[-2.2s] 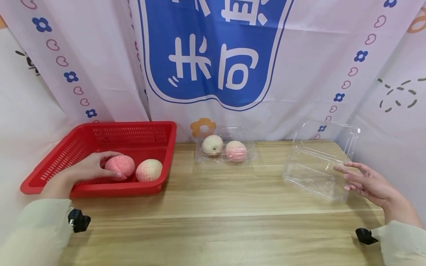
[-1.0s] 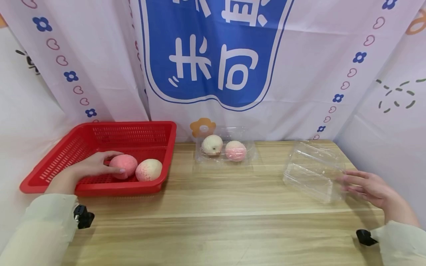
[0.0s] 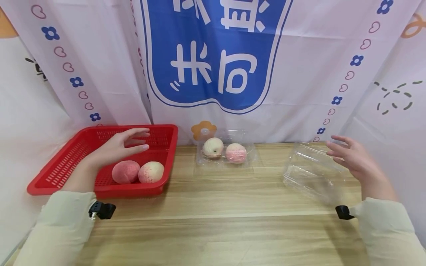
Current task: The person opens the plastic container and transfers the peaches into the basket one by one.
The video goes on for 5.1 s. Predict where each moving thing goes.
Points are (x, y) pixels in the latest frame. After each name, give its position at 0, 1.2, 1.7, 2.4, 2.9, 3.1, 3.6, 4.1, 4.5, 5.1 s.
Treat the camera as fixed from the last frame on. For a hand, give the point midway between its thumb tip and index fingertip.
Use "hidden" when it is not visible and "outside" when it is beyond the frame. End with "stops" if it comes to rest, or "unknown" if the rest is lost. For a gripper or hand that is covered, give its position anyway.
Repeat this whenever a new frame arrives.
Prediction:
clear plastic clamshell container: (226, 150) (226, 150) (226, 150) (226, 149) (226, 149) (226, 149) (230, 148) (233, 152) (234, 160) (233, 172)
cream peach with pink blush: (213, 148) (213, 148) (213, 148) (213, 148) (213, 148) (213, 148) (216, 148) (219, 157) (219, 165) (217, 178)
pink and cream peach: (236, 154) (236, 154) (236, 154) (236, 153) (236, 153) (237, 153) (240, 152) (245, 158) (247, 165) (246, 178)
left hand: (143, 139) (197, 140) (203, 144) (200, 151) (199, 151) (200, 152) (203, 151) (205, 157) (205, 164) (202, 177)
right hand: (322, 139) (263, 135) (252, 139) (245, 145) (243, 148) (243, 149) (247, 148) (254, 152) (256, 159) (255, 173)

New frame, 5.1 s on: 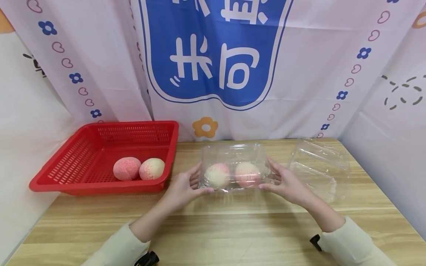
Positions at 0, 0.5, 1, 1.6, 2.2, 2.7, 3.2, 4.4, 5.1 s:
left hand: (202, 174) (203, 179) (202, 182) (199, 183) (192, 188) stops
right hand: (256, 170) (256, 175) (256, 178) (256, 176) (216, 173) (201, 183) (201, 185) stops

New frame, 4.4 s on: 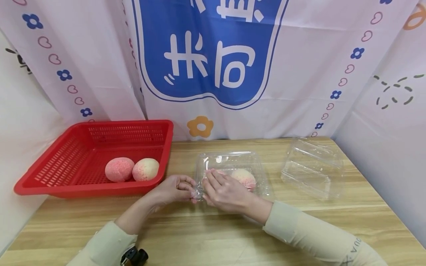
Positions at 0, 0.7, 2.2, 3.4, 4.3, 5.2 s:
right hand: (198, 187) (198, 187) (245, 182) (251, 180) (251, 169) (250, 149)

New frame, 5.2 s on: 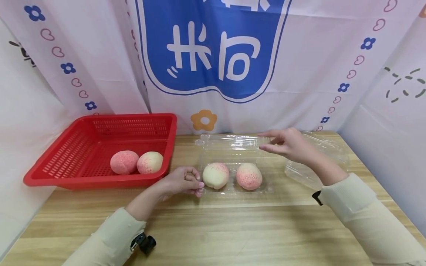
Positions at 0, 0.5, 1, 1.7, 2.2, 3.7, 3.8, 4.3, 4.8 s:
left hand: (196, 183) (196, 182) (196, 182) (196, 182) (196, 182) (196, 182) (196, 182) (199, 166) (212, 169)
right hand: (254, 143) (253, 130) (253, 119) (255, 118) (253, 120) (254, 159) stops

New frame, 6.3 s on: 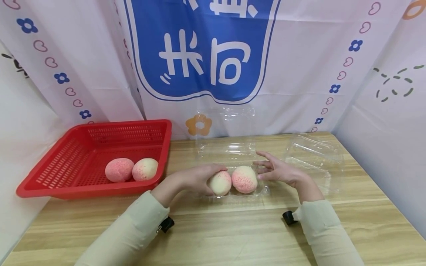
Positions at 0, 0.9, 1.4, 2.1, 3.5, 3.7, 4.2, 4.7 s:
cream peach with pink blush: (220, 183) (218, 179) (207, 171) (182, 158) (135, 126) (137, 124) (144, 126) (147, 130)
left hand: (216, 184) (214, 180) (205, 172) (179, 160) (134, 126) (136, 124) (142, 126) (147, 131)

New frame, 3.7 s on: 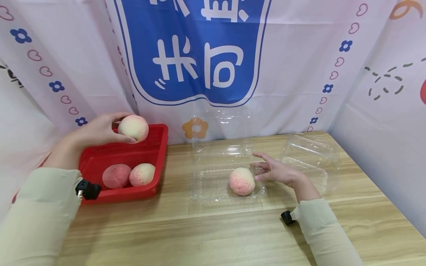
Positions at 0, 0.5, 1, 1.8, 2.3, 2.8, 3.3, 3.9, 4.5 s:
cream peach with pink blush: (133, 129) (140, 132) (143, 135) (149, 146) (146, 151) (146, 154) stops
left hand: (132, 130) (139, 132) (143, 136) (148, 146) (145, 150) (143, 153) (144, 151) (142, 129) (160, 123)

